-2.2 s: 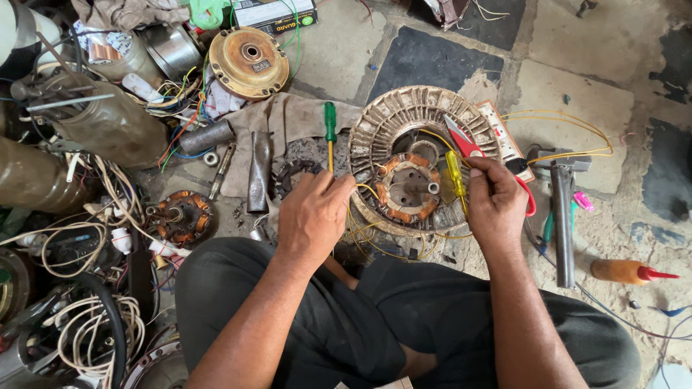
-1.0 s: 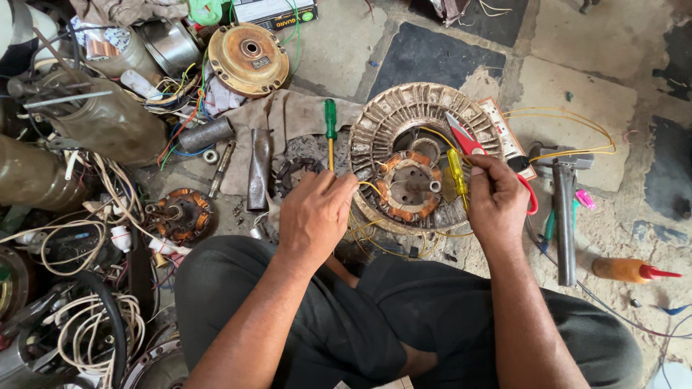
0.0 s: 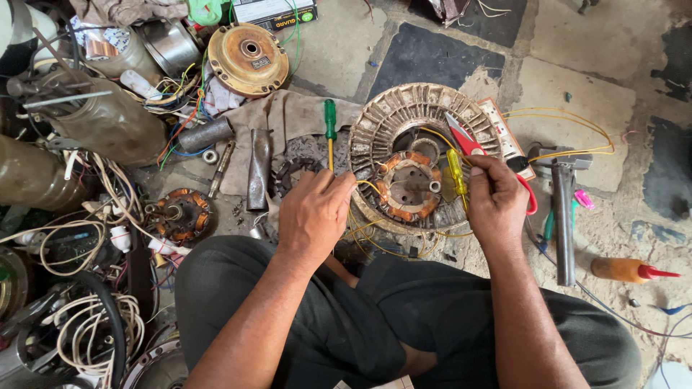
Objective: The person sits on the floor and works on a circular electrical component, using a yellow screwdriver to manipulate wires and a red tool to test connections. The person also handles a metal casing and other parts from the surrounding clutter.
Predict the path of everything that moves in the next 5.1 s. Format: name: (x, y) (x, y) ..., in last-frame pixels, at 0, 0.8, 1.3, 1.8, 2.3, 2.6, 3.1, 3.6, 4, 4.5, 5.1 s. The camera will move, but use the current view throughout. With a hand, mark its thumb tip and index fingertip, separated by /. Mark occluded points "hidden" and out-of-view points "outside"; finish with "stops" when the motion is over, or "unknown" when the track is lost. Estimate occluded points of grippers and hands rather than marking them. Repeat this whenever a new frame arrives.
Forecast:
yellow test wire: (356, 182) (355, 181) (356, 180) (350, 181) (350, 181) (350, 181) (348, 183) (340, 187) (360, 198) (355, 192) (350, 191)
yellow test wire with black plug: (468, 161) (468, 160) (469, 160) (495, 157) (438, 143) (438, 133) (469, 138) (491, 171) (476, 171) stops
left hand: (350, 190)/(350, 178) (351, 190)/(350, 177) (350, 189)/(350, 177) (347, 189)/(345, 176) (340, 193)/(343, 174) (338, 195)/(344, 174) (344, 193)/(342, 179) (340, 191)/(339, 189) (362, 202)/(357, 201) (358, 199)/(353, 198) (355, 197)/(350, 197)
right hand: (477, 169)/(472, 160) (477, 168)/(472, 159) (478, 167)/(473, 159) (498, 165)/(494, 156) (454, 147)/(439, 137) (449, 138)/(439, 128) (481, 144)/(472, 134) (498, 174)/(492, 171) (482, 174)/(476, 170) stops

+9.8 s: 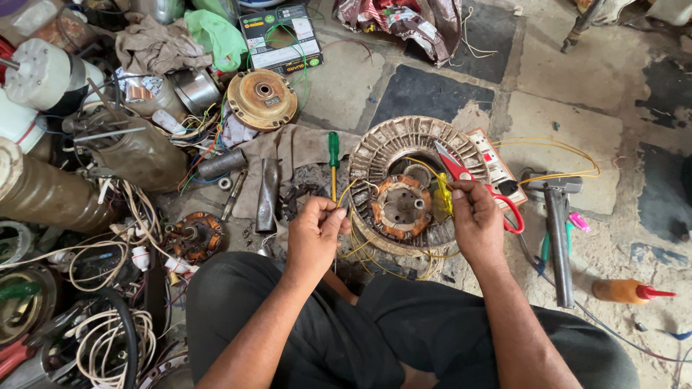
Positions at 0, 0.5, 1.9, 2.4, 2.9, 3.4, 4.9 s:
yellow test wire with black plug: (452, 189) (451, 187) (451, 188) (451, 188) (453, 188) (453, 188) (454, 254)
right hand: (456, 193)/(452, 188) (455, 192)/(451, 187) (455, 192)/(453, 188) (457, 192)/(454, 188) (457, 192)/(454, 187) (456, 192)/(453, 188) (457, 262)/(453, 248)

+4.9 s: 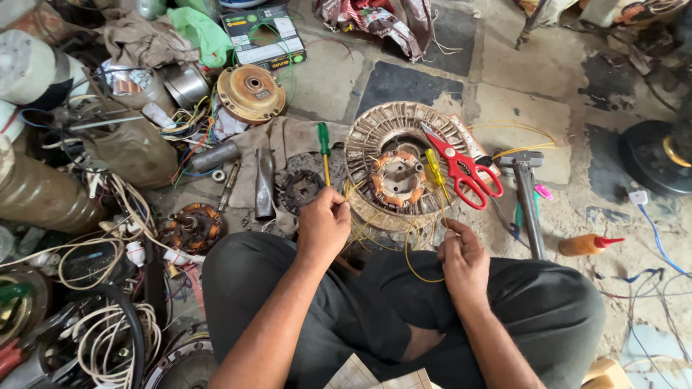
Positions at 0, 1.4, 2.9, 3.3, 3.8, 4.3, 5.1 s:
yellow test wire: (346, 198) (343, 198) (365, 225) (389, 241) (341, 223) (321, 206) (312, 206)
yellow test wire with black plug: (444, 227) (439, 149) (440, 225) (407, 244) (554, 170) (500, 169) (514, 152)
left hand: (348, 202)/(341, 204) (342, 201)/(337, 204) (370, 231)/(366, 236) (393, 251)/(391, 252) (338, 218)/(336, 218) (317, 196)/(316, 200) (332, 204)/(304, 170)
right hand: (449, 232)/(443, 222) (443, 148)/(438, 139) (441, 222)/(440, 212) (403, 261)/(404, 249) (489, 264)/(495, 252) (480, 185)/(493, 174) (506, 162)/(515, 160)

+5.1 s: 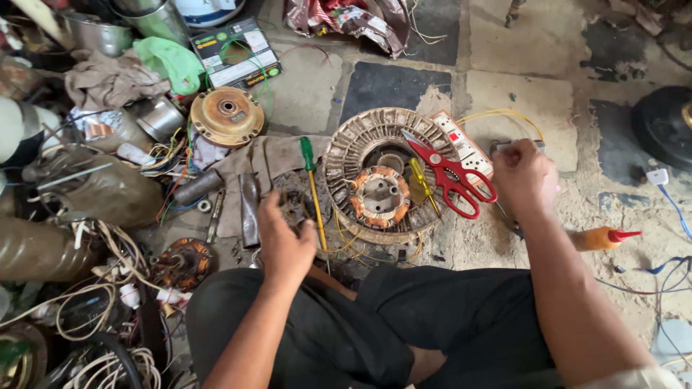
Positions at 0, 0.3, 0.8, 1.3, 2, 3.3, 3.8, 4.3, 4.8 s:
yellow-handled screwdriver: (423, 184) (419, 183) (457, 225) (404, 229) (409, 219) (411, 214) stops
yellow test wire with black plug: (506, 140) (506, 111) stops
left hand: (311, 221)/(275, 191) (376, 243)/(334, 179) (382, 232)/(340, 173) (376, 226)/(339, 167) stops
right hand: (495, 156)/(506, 153) (419, 208)/(428, 186) (423, 221)/(430, 219) (371, 220)/(381, 215) (374, 212)/(381, 209) stops

